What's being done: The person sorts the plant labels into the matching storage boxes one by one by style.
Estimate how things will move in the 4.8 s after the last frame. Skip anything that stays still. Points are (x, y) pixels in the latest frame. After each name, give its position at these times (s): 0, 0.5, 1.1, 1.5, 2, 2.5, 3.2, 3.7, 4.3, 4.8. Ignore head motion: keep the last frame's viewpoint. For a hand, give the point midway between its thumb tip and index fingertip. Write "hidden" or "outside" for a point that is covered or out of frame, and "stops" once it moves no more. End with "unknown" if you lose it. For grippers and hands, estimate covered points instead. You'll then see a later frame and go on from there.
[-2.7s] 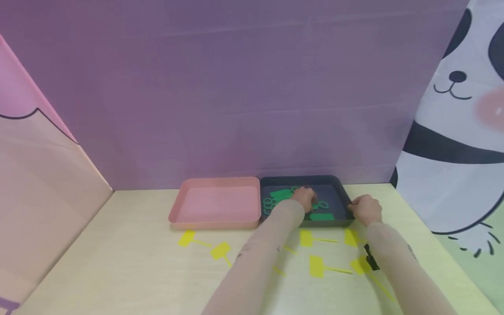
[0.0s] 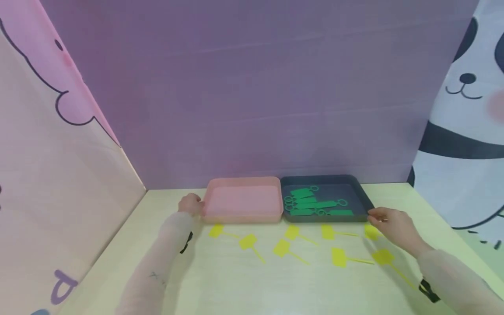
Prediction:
yellow T-shaped plant label: (372, 232) (372, 232) (372, 232) (372, 232) (372, 229) (371, 230) (371, 231) (361, 228) (320, 218) (282, 208)
right hand: (370, 216) (383, 229) (388, 233) (384, 234) (385, 232) (383, 234) (384, 236) (374, 233) (331, 222) (292, 210)

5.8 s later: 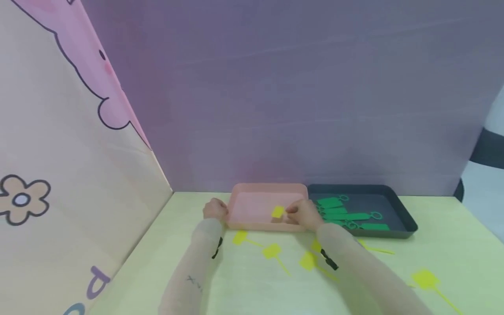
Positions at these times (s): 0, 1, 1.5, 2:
right hand: (288, 213) (289, 218) (289, 217) (312, 217)

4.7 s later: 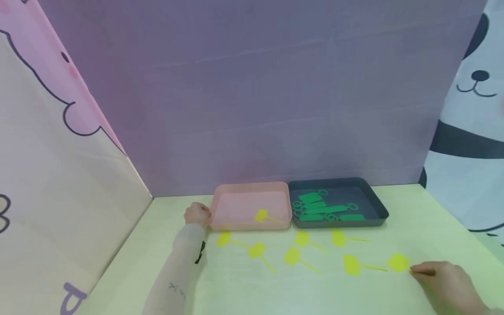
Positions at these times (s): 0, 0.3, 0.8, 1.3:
yellow T-shaped plant label: (398, 262) (399, 260) (386, 246) (345, 225)
right hand: (413, 274) (413, 272) (400, 254) (359, 234)

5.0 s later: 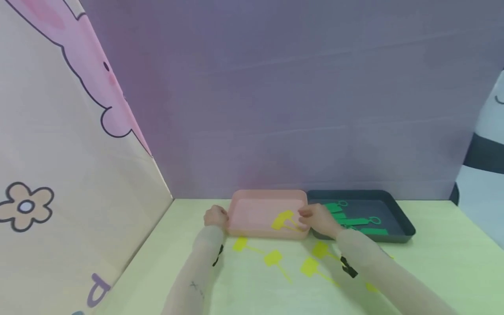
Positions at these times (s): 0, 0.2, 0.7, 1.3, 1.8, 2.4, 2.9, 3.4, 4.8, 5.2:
yellow T-shaped plant label: (359, 252) (359, 252) (359, 252) (359, 252) (359, 252) (359, 252) (359, 250) (357, 250) (318, 233) (303, 228)
right hand: (300, 215) (305, 214) (325, 223) (360, 243) (374, 251) (373, 254) (372, 252) (371, 255) (331, 236) (316, 230)

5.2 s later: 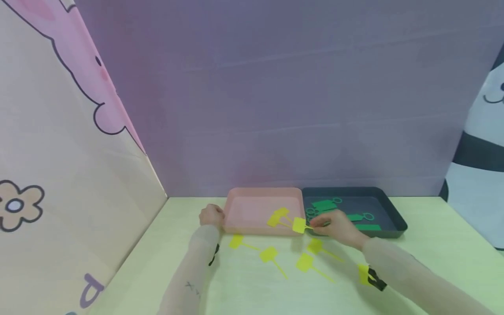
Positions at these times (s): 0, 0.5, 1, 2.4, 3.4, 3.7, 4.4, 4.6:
yellow T-shaped plant label: (299, 225) (280, 215) (266, 217) (264, 223) stops
right hand: (312, 227) (292, 217) (276, 218) (274, 223) (300, 222) (313, 230) (327, 251) (328, 250)

